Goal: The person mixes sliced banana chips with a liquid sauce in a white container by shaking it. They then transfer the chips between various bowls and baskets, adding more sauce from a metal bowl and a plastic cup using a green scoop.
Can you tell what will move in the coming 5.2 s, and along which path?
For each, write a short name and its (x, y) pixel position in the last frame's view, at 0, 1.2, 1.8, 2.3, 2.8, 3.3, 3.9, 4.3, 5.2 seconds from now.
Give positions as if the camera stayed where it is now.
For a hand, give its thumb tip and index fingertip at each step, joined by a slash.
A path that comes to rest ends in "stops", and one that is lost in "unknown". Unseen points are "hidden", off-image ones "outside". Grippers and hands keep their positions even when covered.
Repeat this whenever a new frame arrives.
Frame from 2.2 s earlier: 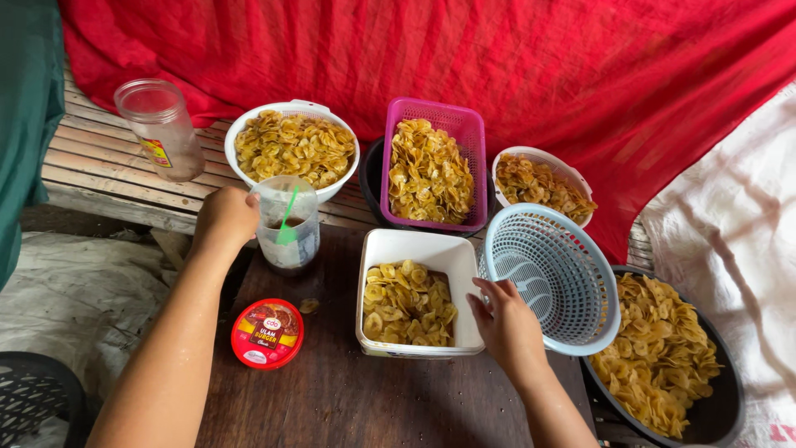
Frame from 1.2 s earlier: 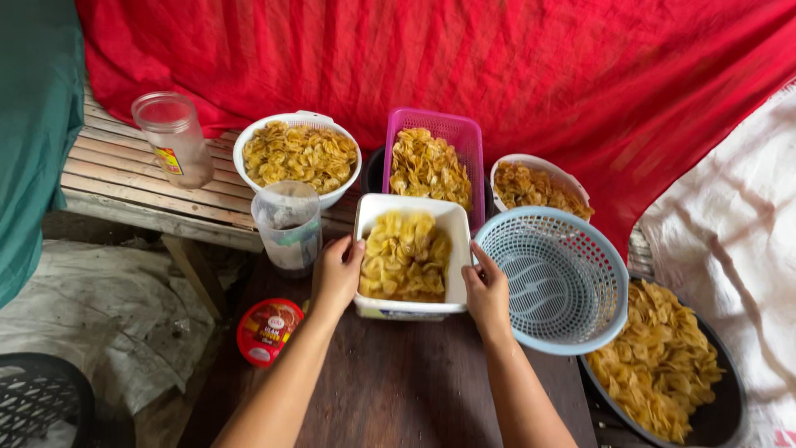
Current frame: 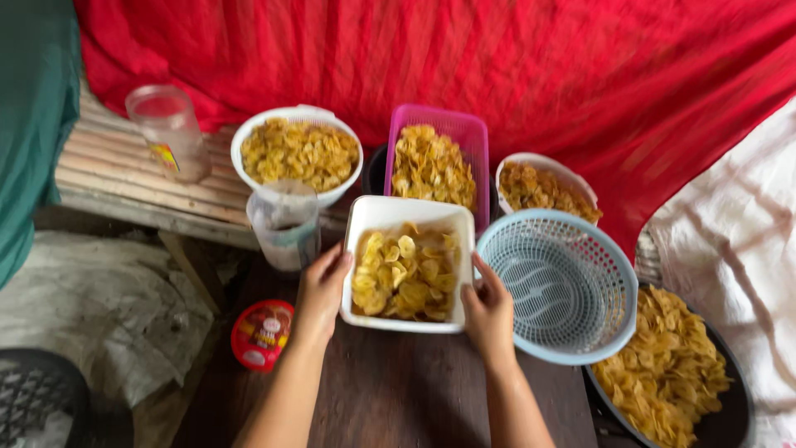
white square plastic container of banana chips: (408, 264) (411, 260) (403, 271) (402, 282) (399, 268) (407, 257) (404, 272) (405, 259) (401, 275)
right hand: (468, 302)/(479, 271) (466, 296)/(481, 262) (459, 292)/(469, 258) (461, 296)/(470, 262) (457, 293)/(469, 261) (463, 290)/(476, 258) (459, 289)/(469, 258) stops

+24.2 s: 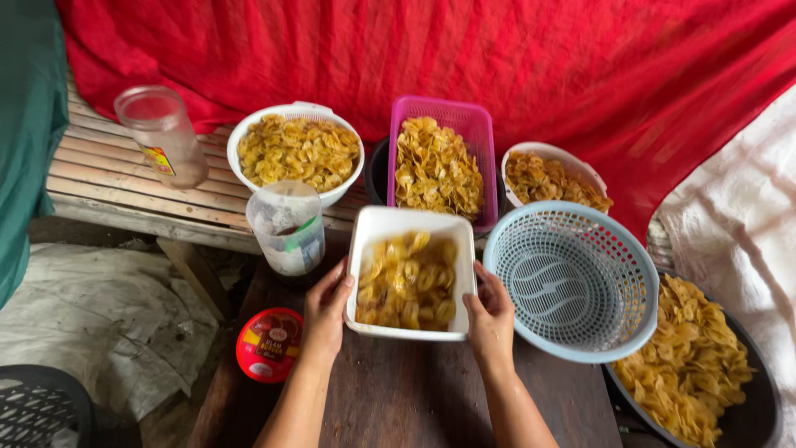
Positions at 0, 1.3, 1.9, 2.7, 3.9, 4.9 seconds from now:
white square plastic container of banana chips: (410, 274) (416, 267) (414, 271) (416, 270) stops

